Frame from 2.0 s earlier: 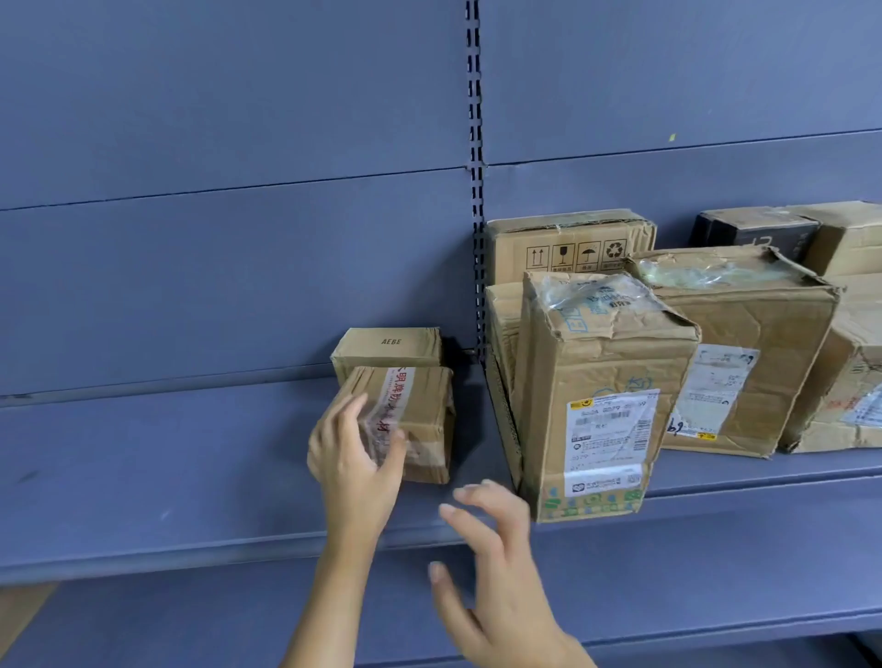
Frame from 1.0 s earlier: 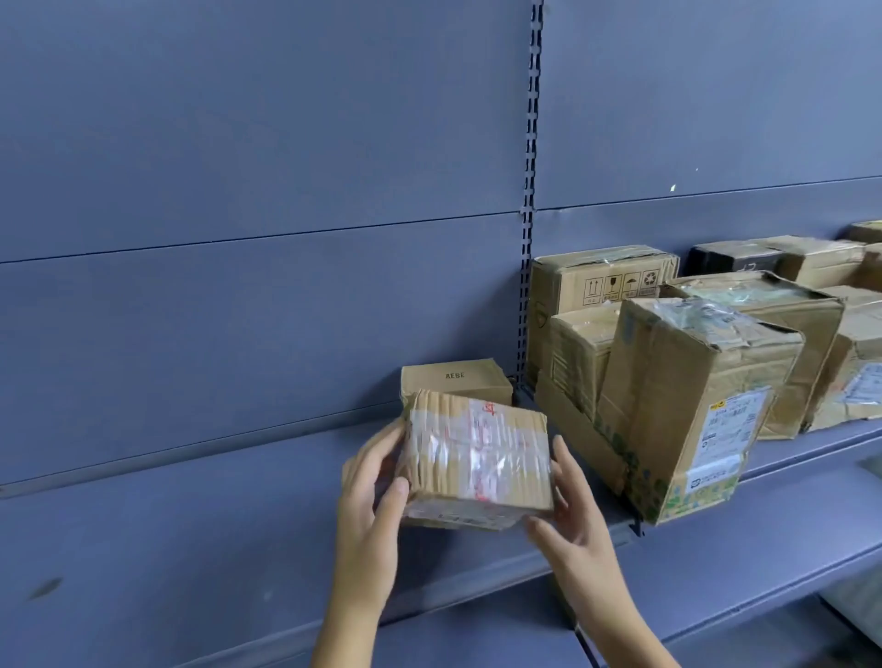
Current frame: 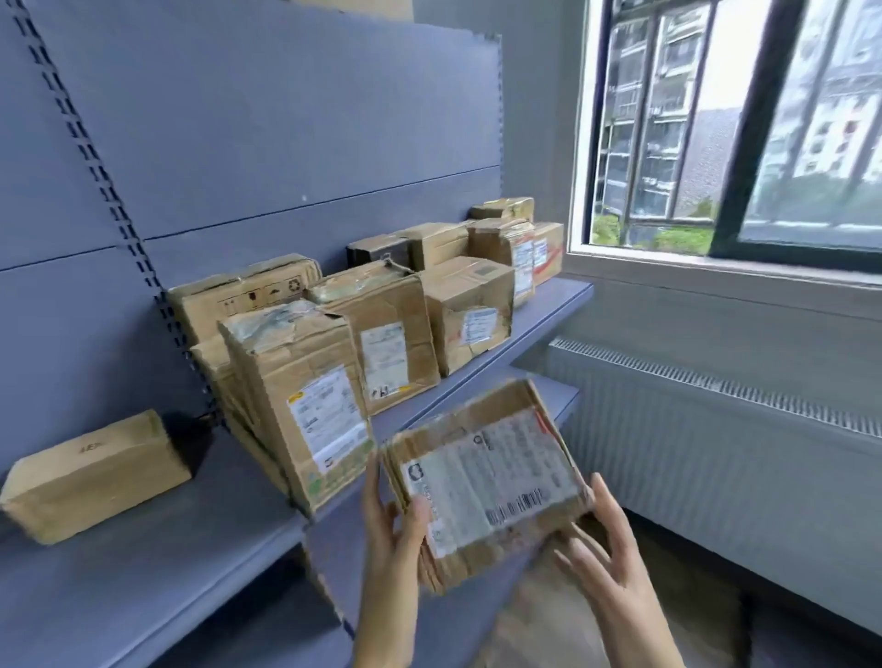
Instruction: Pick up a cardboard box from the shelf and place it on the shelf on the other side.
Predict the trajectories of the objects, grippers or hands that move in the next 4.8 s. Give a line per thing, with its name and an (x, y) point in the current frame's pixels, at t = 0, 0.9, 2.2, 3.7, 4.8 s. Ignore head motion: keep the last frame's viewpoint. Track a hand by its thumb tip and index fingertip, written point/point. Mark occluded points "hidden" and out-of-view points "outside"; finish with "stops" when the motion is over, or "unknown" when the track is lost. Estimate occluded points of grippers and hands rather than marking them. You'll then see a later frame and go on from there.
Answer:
cardboard box with red-lettered tape: (487, 482) (637, 348) (594, 256) (568, 255) (595, 236)
left hand: (422, 493)/(373, 455) (599, 355)/(596, 343) (583, 276)/(586, 272) (555, 281)/(551, 280) (548, 278)/(534, 261)
right hand: (558, 537)/(592, 478) (658, 361)/(679, 335) (604, 265)/(598, 249) (575, 275)/(571, 259) (562, 275)/(560, 247)

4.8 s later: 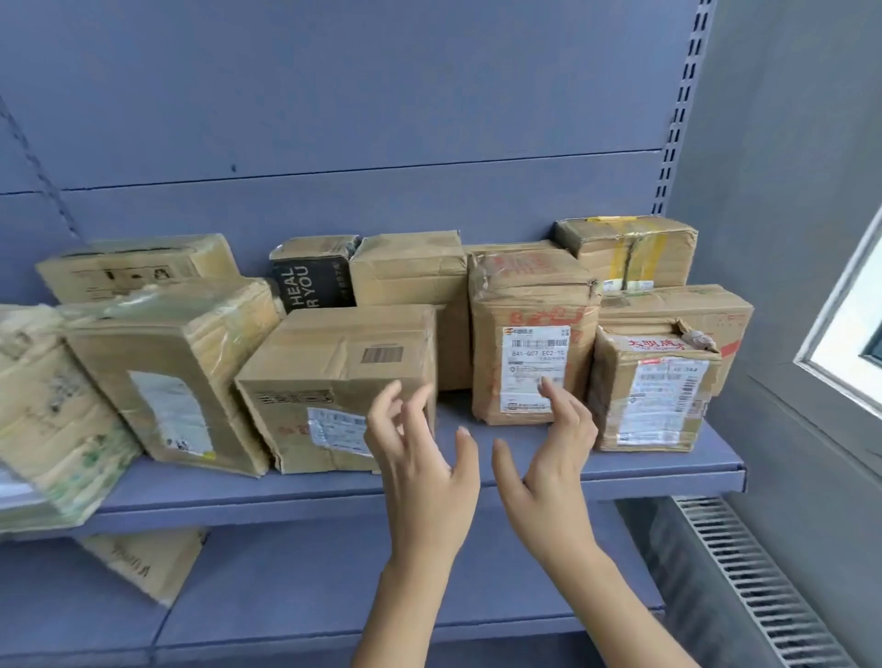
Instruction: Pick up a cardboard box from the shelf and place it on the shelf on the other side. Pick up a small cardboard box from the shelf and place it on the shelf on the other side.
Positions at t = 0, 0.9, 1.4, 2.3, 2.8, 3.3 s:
left hand: (459, 426)/(435, 382) outside outside outside outside outside
right hand: (497, 437)/(535, 375) outside outside (4, 390)/(47, 371) outside outside

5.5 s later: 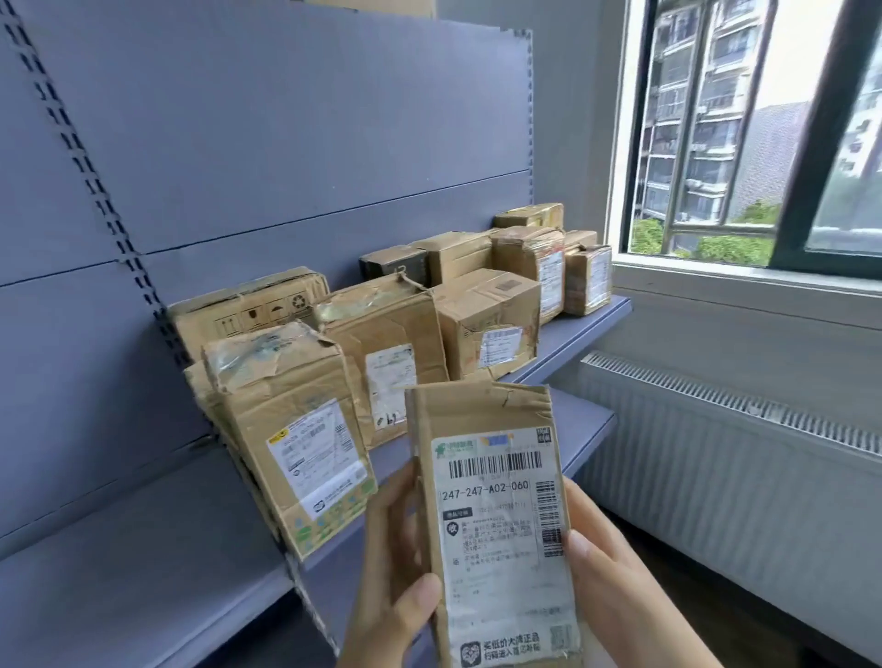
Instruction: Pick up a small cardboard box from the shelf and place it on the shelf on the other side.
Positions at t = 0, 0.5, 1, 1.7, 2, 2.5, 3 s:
small AEBE cardboard box: (496, 530) (589, 394) (632, 330) (594, 295) (582, 294) (556, 307) (539, 313)

